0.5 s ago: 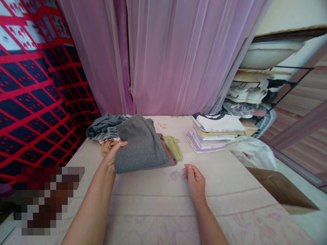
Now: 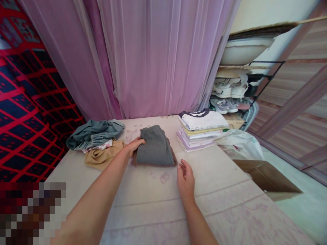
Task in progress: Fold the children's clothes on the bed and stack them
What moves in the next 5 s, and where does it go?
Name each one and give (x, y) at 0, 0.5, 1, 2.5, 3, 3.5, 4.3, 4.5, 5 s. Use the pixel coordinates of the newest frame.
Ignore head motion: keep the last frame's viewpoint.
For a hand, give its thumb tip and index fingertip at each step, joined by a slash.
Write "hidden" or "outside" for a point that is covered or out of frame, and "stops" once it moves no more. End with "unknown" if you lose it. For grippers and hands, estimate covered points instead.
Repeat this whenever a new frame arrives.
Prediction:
folded gray and brown clothes: (155, 147) (164, 142) (174, 141) (176, 139) (175, 139) (180, 142) (149, 156) stops
tan garment: (103, 155) (103, 155) (103, 155) (103, 155) (103, 155) (103, 155) (112, 155) (118, 159) (125, 176)
left hand: (148, 143)/(148, 140) (151, 138)/(152, 141) (157, 136)/(152, 128) (158, 127)/(156, 123) (174, 141)/(170, 132) (174, 142)/(170, 133) (106, 170)/(107, 165) (115, 176)/(119, 178) (134, 199)/(134, 210)
right hand: (179, 166)/(180, 161) (173, 149)/(175, 144) (185, 154)/(184, 147) (183, 148)/(182, 148) (189, 149)/(185, 149) (192, 152)/(188, 153) (181, 172)/(178, 172) (179, 173)/(177, 172) (166, 187)/(165, 184)

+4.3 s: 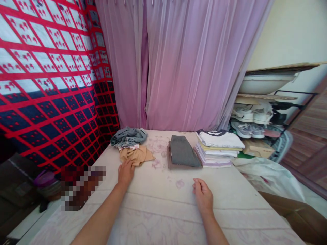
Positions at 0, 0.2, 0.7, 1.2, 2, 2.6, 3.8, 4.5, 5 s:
tan garment: (136, 156) (141, 159) (146, 173) (148, 180) (144, 155) (136, 162) stops
light blue denim shorts: (133, 138) (133, 138) (133, 138) (133, 138) (138, 141) (146, 141) (178, 163) (169, 151) (163, 219)
dark gray-blue garment: (119, 137) (119, 137) (119, 137) (119, 137) (119, 137) (118, 164) (114, 155) stops
left hand: (134, 164)/(134, 162) (142, 170)/(143, 173) (155, 190)/(154, 199) (133, 155)/(132, 150) (137, 140)/(137, 145) (124, 157)/(118, 152) (197, 200)/(183, 172) (141, 127)/(143, 124) (127, 241)/outside
right hand: (196, 179)/(193, 181) (193, 180)/(192, 181) (181, 188)/(180, 188) (167, 196)/(170, 182) (143, 161)/(145, 156) (157, 126)/(157, 124) (191, 149)/(190, 140) (203, 140)/(206, 130) outside

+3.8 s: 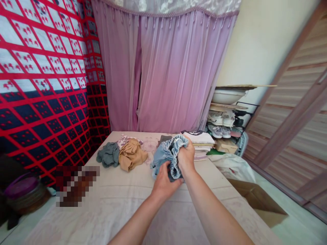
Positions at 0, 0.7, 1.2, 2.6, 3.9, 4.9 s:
light blue denim shorts: (168, 157) (163, 147) (156, 203) (161, 202) (163, 173) (161, 142)
left hand: (182, 180)/(172, 162) (141, 125)/(142, 123) (128, 219)/(137, 222) (130, 181)/(124, 176) unknown
right hand: (177, 142)/(176, 136) (185, 134)/(187, 128) (179, 232)/(179, 226) (183, 194)/(182, 197) (185, 155)/(183, 156) (187, 141)/(180, 136)

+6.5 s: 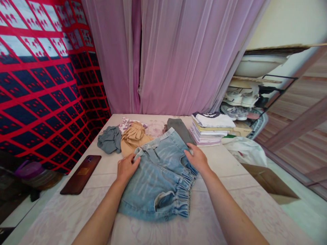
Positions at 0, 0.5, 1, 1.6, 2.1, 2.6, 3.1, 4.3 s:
light blue denim shorts: (159, 177) (159, 178) (156, 181) (150, 187) (151, 187) (182, 181) (186, 179) (181, 180)
left hand: (139, 157)/(138, 157) (140, 158)/(136, 161) (134, 156)/(135, 162) (134, 169)/(135, 167) (132, 175)/(127, 174) (162, 184)/(159, 190) (149, 163)/(152, 160) (144, 160)/(146, 159)
right hand: (185, 150)/(186, 144) (173, 137)/(172, 137) (137, 198)/(133, 201) (169, 184)/(167, 181) (177, 185)/(180, 180) (198, 153)/(196, 144) (165, 183)/(164, 174) (163, 177)/(162, 181)

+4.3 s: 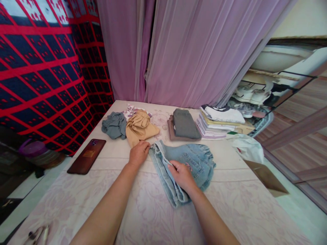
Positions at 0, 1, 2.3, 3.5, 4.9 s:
light blue denim shorts: (185, 169) (185, 169) (183, 167) (195, 171) (160, 148)
left hand: (149, 147)/(151, 147) (153, 147)/(151, 147) (180, 203)/(180, 196) (180, 161)/(178, 154) (140, 171)/(138, 154)
right hand: (168, 164)/(167, 169) (161, 168)/(158, 169) (211, 160)/(213, 157) (213, 152)/(216, 153) (155, 162)/(152, 156)

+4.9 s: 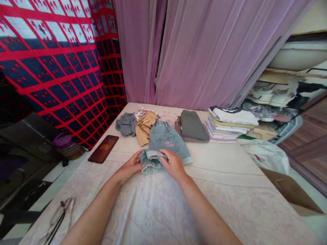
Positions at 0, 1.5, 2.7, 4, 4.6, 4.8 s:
left hand: (146, 164)/(145, 150) (141, 142)/(139, 143) (144, 173)/(153, 169) (146, 155)/(143, 150) (142, 171)/(141, 171) (145, 170)/(143, 167)
right hand: (160, 158)/(158, 152) (183, 163)/(180, 160) (195, 164)/(188, 163) (186, 157)/(185, 157) (190, 163)/(185, 162) (187, 161)/(186, 161)

